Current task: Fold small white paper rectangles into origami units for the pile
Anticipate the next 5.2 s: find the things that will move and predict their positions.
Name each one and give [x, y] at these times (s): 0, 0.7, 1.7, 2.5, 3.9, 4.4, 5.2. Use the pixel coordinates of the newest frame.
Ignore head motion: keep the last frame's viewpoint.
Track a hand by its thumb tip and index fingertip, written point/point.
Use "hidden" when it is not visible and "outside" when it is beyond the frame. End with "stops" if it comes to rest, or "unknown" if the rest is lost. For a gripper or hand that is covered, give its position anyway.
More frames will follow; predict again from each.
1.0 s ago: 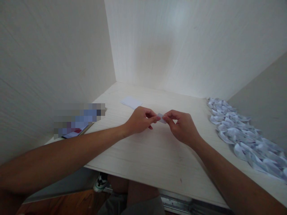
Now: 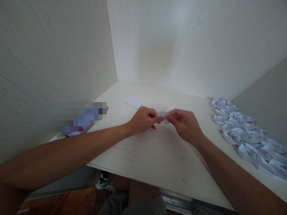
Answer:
small folded white paper: [164, 117] [163, 115] [164, 114] [165, 119] [168, 119] [162, 125] [173, 162]
left hand: [166, 120]/[162, 122] [167, 122]/[164, 125] [169, 120]/[162, 125] [166, 116]/[160, 121] [168, 116]/[163, 116] [159, 122]/[160, 119] [154, 168]/[147, 154]
right hand: [164, 115]/[164, 119] [163, 113]/[164, 118] [165, 111]/[165, 116] [165, 112]/[165, 117] [166, 111]/[164, 113] [160, 120]/[162, 115] [172, 154]/[173, 149]

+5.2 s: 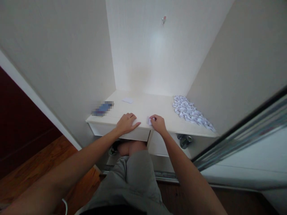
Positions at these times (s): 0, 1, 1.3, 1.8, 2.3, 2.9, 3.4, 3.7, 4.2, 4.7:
small folded white paper: [150, 121] [145, 116] [142, 115] [139, 114] stops
left hand: [141, 122]/[138, 119] [139, 122]/[135, 121] [141, 111]/[136, 110] [136, 111]/[137, 111] [135, 111]/[137, 112] [135, 111]/[136, 113] [135, 111]/[137, 112] [135, 113]/[139, 113] [134, 115]/[139, 113] [133, 116]/[140, 113]
right hand: [149, 117]/[149, 116] [147, 112]/[147, 113] [143, 112]/[143, 112] [140, 112]/[139, 113] [139, 113]/[138, 114] stops

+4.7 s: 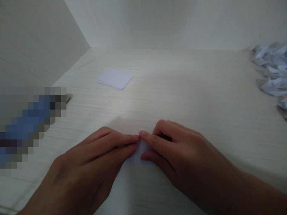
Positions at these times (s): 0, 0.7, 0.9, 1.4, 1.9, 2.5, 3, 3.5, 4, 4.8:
small folded white paper: [140, 151] [139, 152] [139, 152] [139, 152] [141, 151] [139, 147] [142, 148] [146, 157] [150, 153] [143, 152]
left hand: [121, 156]/[146, 148] [121, 155]/[144, 147] [121, 154]/[144, 148] [121, 153]/[143, 147] [127, 167]/[144, 148] [122, 187]/[132, 160] [132, 144]/[140, 130] [135, 150]/[143, 139] [135, 149]/[143, 150] [135, 146]/[141, 142]
right hand: [144, 146]/[144, 148] [147, 146]/[144, 150] [145, 146]/[144, 150] [149, 146]/[146, 151] [153, 146]/[145, 143] [148, 149]/[148, 136] [150, 144]/[134, 123] [141, 140]/[143, 136] [150, 136]/[148, 134] [151, 142]/[143, 145]

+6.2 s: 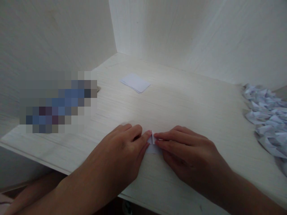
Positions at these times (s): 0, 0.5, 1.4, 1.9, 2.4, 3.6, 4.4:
small folded white paper: [152, 143] [152, 144] [151, 143] [151, 142] [151, 142] [154, 152] [160, 145]
left hand: [142, 141]/[150, 140] [143, 141]/[150, 141] [140, 142]/[147, 147] [140, 152]/[148, 149] [145, 160]/[155, 150] [149, 165]/[153, 141] [151, 142]/[153, 142]
right hand: [163, 144]/[150, 149] [162, 146]/[150, 149] [160, 143]/[152, 150] [158, 142]/[151, 150] [158, 150]/[149, 148] [159, 179]/[159, 155] [164, 153]/[156, 144]

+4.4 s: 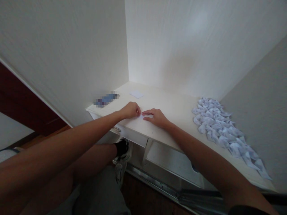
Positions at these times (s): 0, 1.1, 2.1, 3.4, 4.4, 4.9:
left hand: [139, 114]/[141, 115] [147, 113]/[143, 109] [147, 111]/[141, 107] [145, 113]/[143, 111] [146, 111]/[141, 104] [145, 110]/[142, 106]
right hand: [144, 118]/[141, 114] [144, 112]/[144, 107] [145, 112]/[144, 108] [144, 113]/[145, 112] [143, 112]/[145, 109] [145, 112]/[146, 109]

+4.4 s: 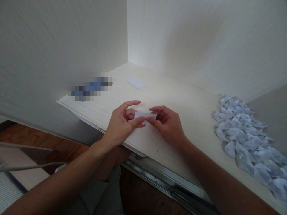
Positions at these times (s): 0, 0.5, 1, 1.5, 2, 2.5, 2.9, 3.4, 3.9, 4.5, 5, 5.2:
small folded white paper: [145, 116] [146, 116] [147, 116] [145, 117] [146, 117] [148, 114] [150, 118] [151, 122] [146, 111] [148, 114] stops
left hand: [149, 118]/[142, 102] [149, 115]/[143, 104] [147, 114]/[142, 104] [148, 119]/[145, 105] [146, 115]/[144, 106] [146, 115]/[143, 107] [148, 122]/[150, 117] [147, 125]/[151, 125] [143, 104]/[141, 108] [145, 106]/[143, 111] stops
right hand: [145, 118]/[148, 111] [148, 117]/[149, 111] [150, 115]/[151, 111] [146, 118]/[147, 113] [149, 115]/[152, 111] [153, 111]/[158, 108] [151, 114]/[153, 108] [149, 119]/[148, 111] [155, 107]/[152, 112] [154, 110]/[151, 114] [152, 112]/[150, 115] [149, 113]/[149, 113]

